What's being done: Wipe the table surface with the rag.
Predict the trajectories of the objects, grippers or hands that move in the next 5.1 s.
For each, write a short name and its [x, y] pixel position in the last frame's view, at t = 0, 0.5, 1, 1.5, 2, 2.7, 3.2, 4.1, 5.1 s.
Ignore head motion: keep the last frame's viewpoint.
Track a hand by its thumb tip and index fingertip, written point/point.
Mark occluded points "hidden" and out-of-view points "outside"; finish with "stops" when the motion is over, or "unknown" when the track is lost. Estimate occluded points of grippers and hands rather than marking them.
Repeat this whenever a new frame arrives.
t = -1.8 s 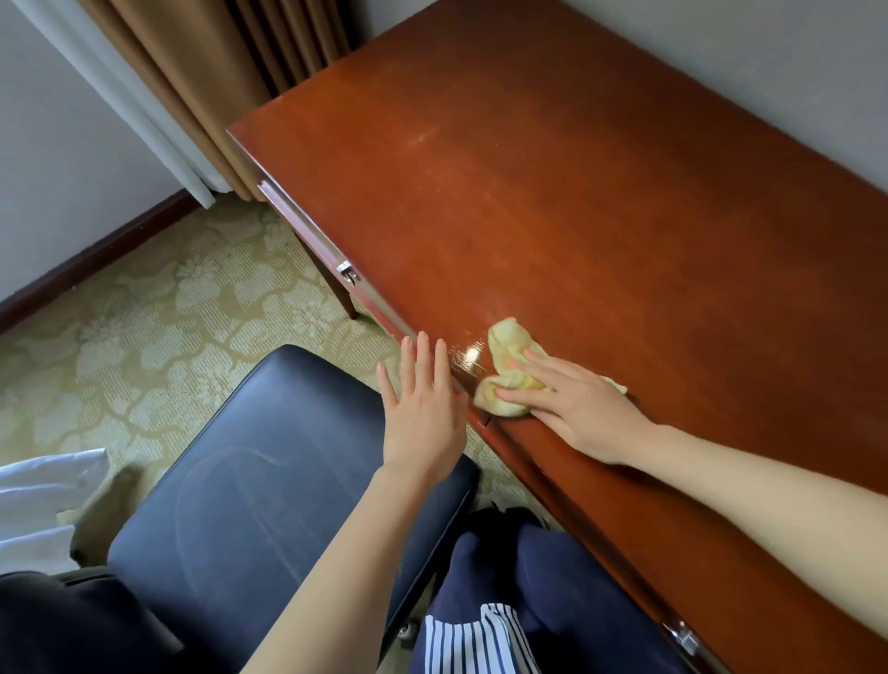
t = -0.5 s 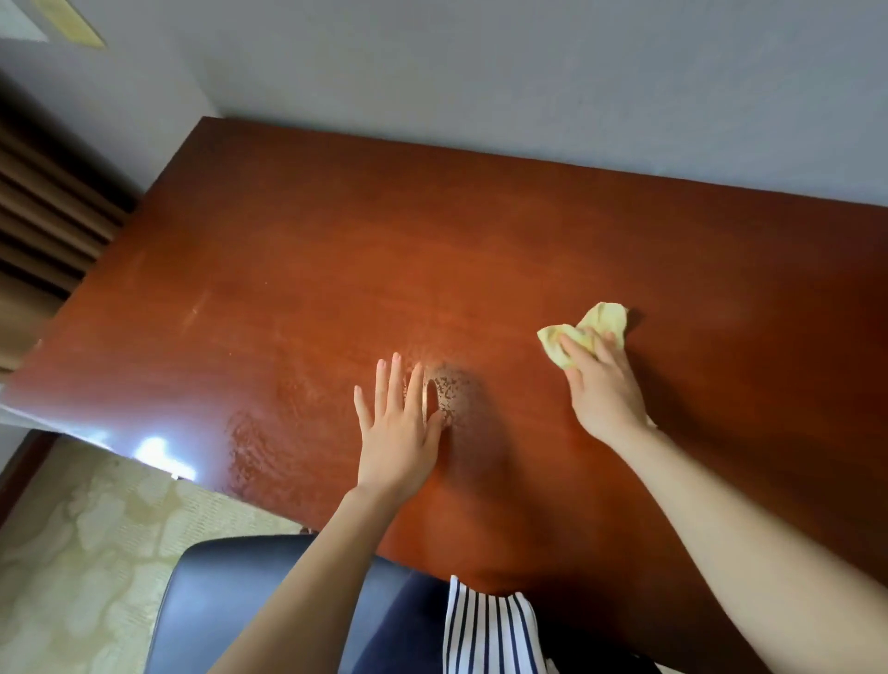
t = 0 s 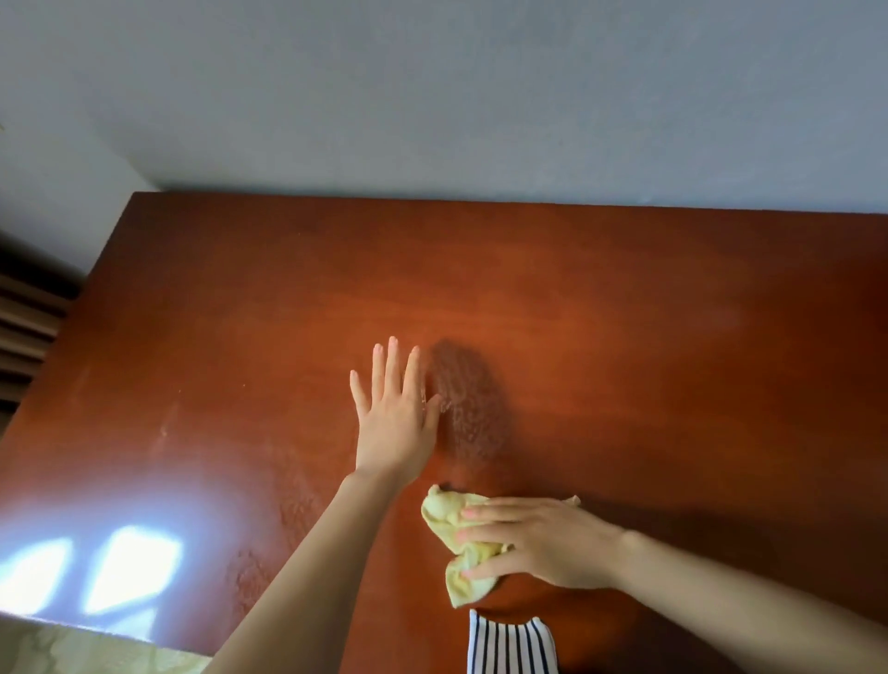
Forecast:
yellow rag: [560, 331] [513, 274] [482, 222] [431, 343] [493, 441] [504, 646] [428, 486] [251, 334] [228, 284]
left hand: [432, 385]/[411, 337] [426, 385]/[369, 300] [429, 390]/[375, 297] [424, 390]/[371, 308] [479, 443]/[477, 433] [477, 555]/[503, 548] [373, 432]/[372, 408] [241, 333]/[235, 299] [151, 205]/[158, 226]

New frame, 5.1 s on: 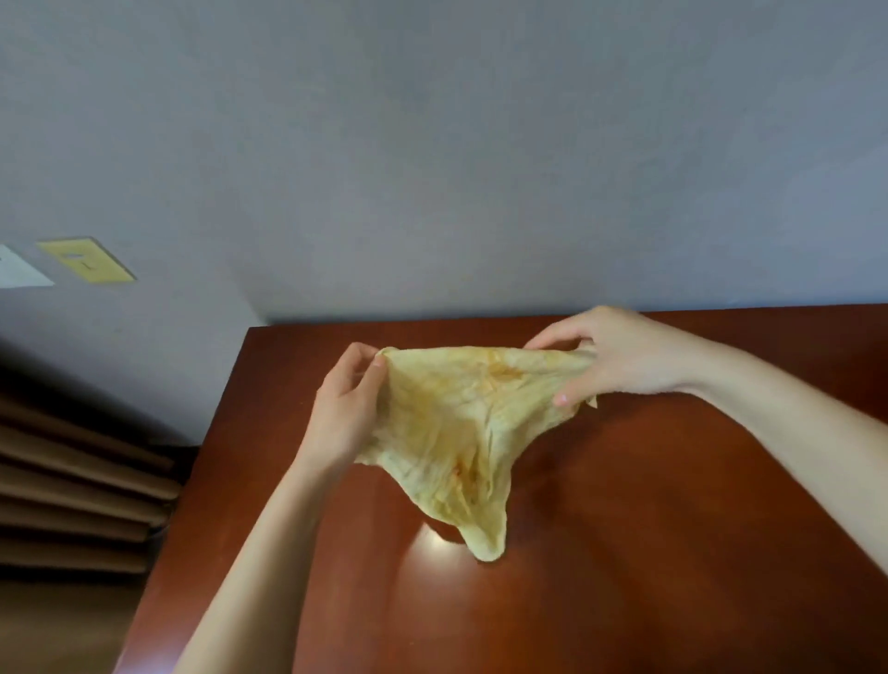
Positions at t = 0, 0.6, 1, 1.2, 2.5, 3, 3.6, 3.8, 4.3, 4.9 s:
yellow rag: [465, 424] [360, 520] [412, 536] [414, 529] [258, 647] outside outside outside outside outside
left hand: [380, 353]/[389, 373] [304, 459]/[303, 439] [350, 544]/[348, 536] [319, 512]/[315, 495] outside outside/[356, 673] outside/[335, 602] outside/[330, 603] outside/[330, 594] outside/[310, 547]
right hand: [554, 401]/[520, 358] [407, 506]/[437, 530] [434, 555]/[450, 565] [452, 515]/[445, 474] [313, 630]/[290, 629] outside outside outside [544, 663]/[566, 613] outside/[348, 666]

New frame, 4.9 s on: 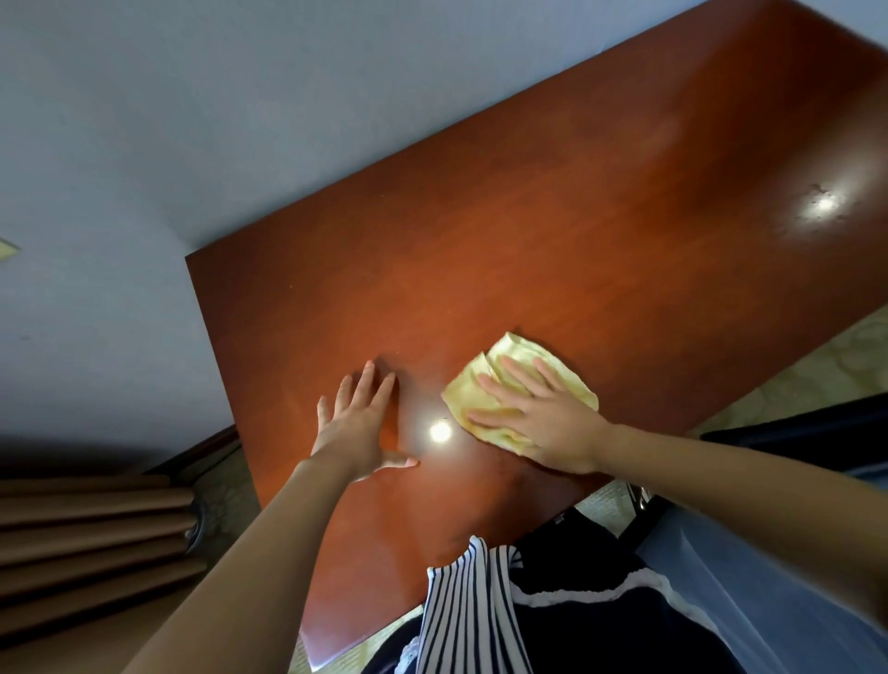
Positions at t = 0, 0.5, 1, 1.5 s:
yellow rag: [513, 396] [566, 312] [519, 250] [538, 337]
left hand: [417, 457]/[389, 366] [435, 423]/[388, 335] [442, 392]/[390, 311] [441, 369]/[391, 291]
right hand: [515, 442]/[472, 413] [580, 342]/[540, 318] [480, 284]/[470, 255] [567, 362]/[517, 357]

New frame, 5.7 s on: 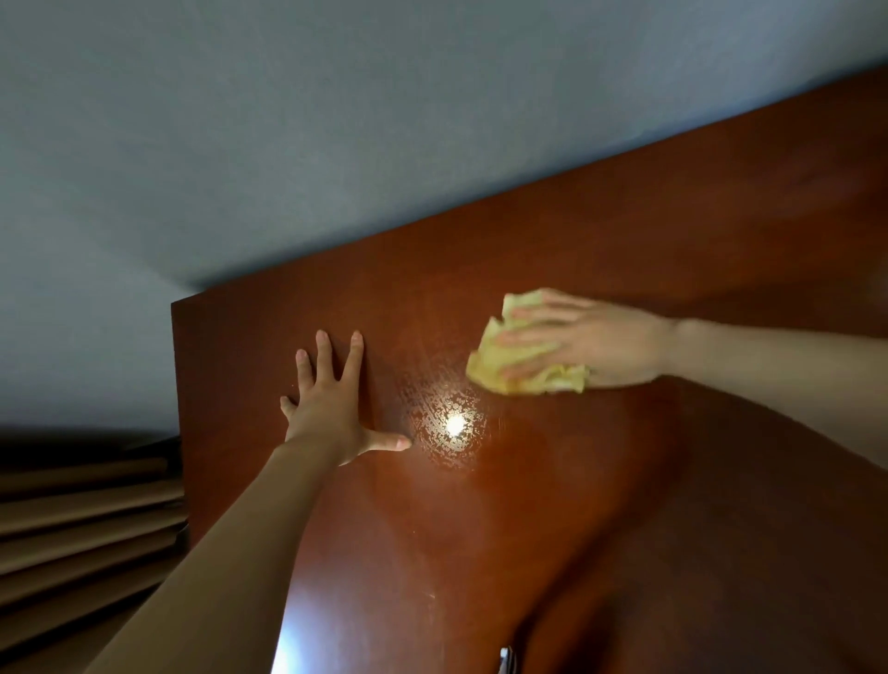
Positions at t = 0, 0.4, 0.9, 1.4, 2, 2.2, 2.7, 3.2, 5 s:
yellow rag: [527, 347] [541, 211] [574, 251] [615, 302] [666, 312] [672, 425] [712, 606] [745, 354] outside
left hand: [411, 447]/[354, 329] [414, 445]/[356, 328] [411, 445]/[356, 328] [515, 478]/[492, 343] [529, 522]/[504, 378] [538, 575]/[517, 422] [542, 648]/[528, 473] [557, 616]/[527, 467] outside/[373, 671]
right hand: [527, 356]/[492, 331] [509, 237]/[495, 211] unknown

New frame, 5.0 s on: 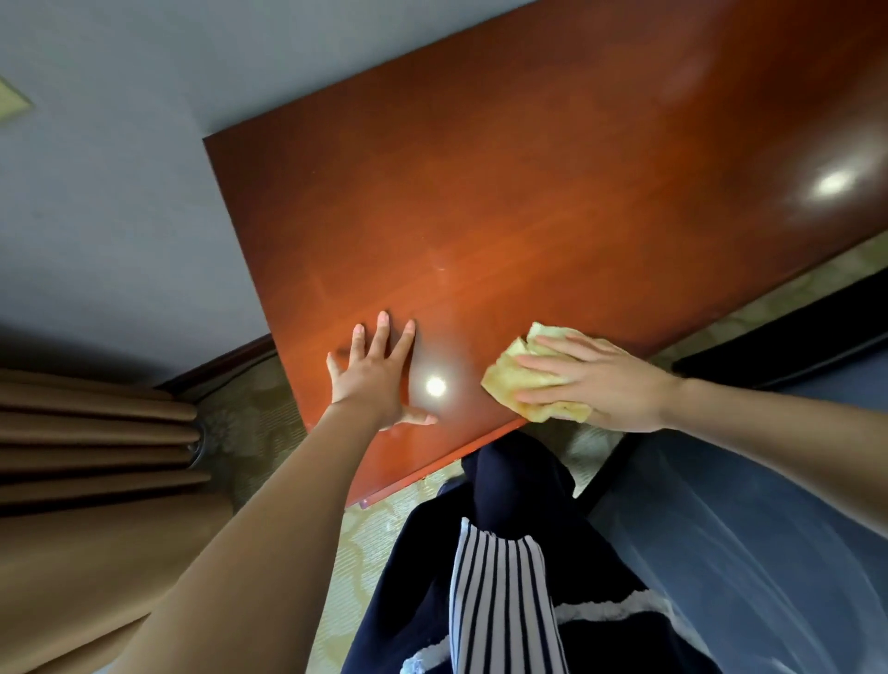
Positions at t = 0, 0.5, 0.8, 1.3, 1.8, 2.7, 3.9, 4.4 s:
yellow rag: [544, 374] [569, 273] [479, 292] [524, 298] [440, 191] [500, 189] [482, 182] [425, 207]
left hand: [437, 420]/[410, 317] [439, 418]/[414, 316] [438, 412]/[412, 320] [446, 371]/[396, 307] [471, 351]/[396, 308] [469, 329]/[390, 281] stops
right hand: [564, 410]/[517, 392] [541, 274]/[524, 248] [457, 326]/[434, 299] [554, 279]/[514, 316] [445, 203]/[404, 203] [517, 194]/[479, 204] [491, 200]/[451, 201] [424, 251]/[384, 241]

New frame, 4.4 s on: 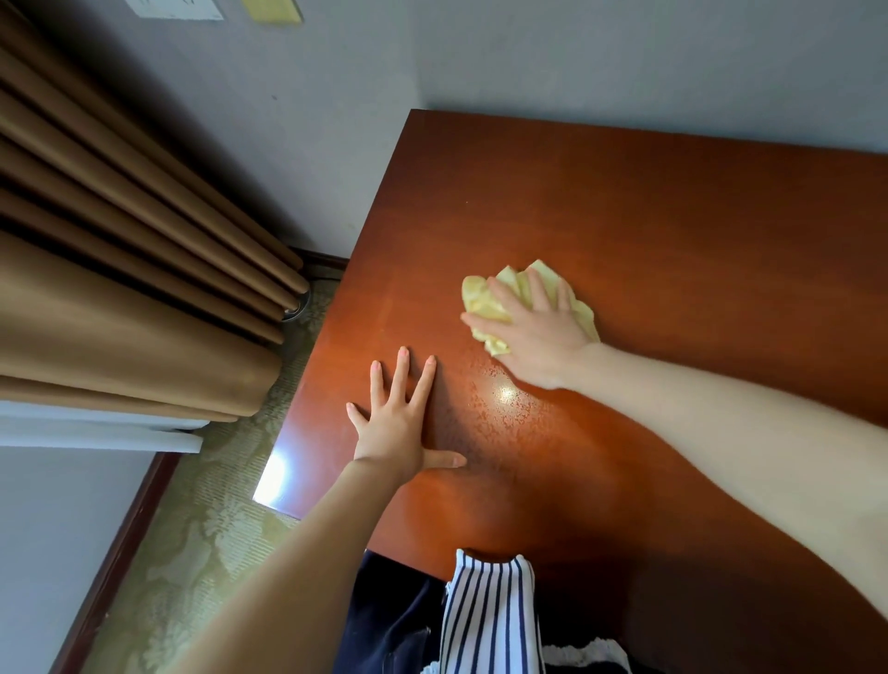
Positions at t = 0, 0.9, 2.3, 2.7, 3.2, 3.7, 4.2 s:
yellow rag: [524, 310] [480, 322] [286, 452] [374, 499] [390, 477] [397, 292] [352, 476]
left hand: [465, 458]/[430, 356] [360, 506]/[302, 423] [281, 544]/[236, 496] [272, 533]/[244, 488] [268, 513]/[246, 467] [281, 444]/[272, 387] [292, 383]/[301, 337]
right hand: [490, 349]/[463, 313] [445, 334]/[426, 305] [301, 465]/[242, 475] [411, 512]/[356, 551] [432, 470]/[375, 509] [381, 314]/[352, 287] [371, 497]/[309, 505]

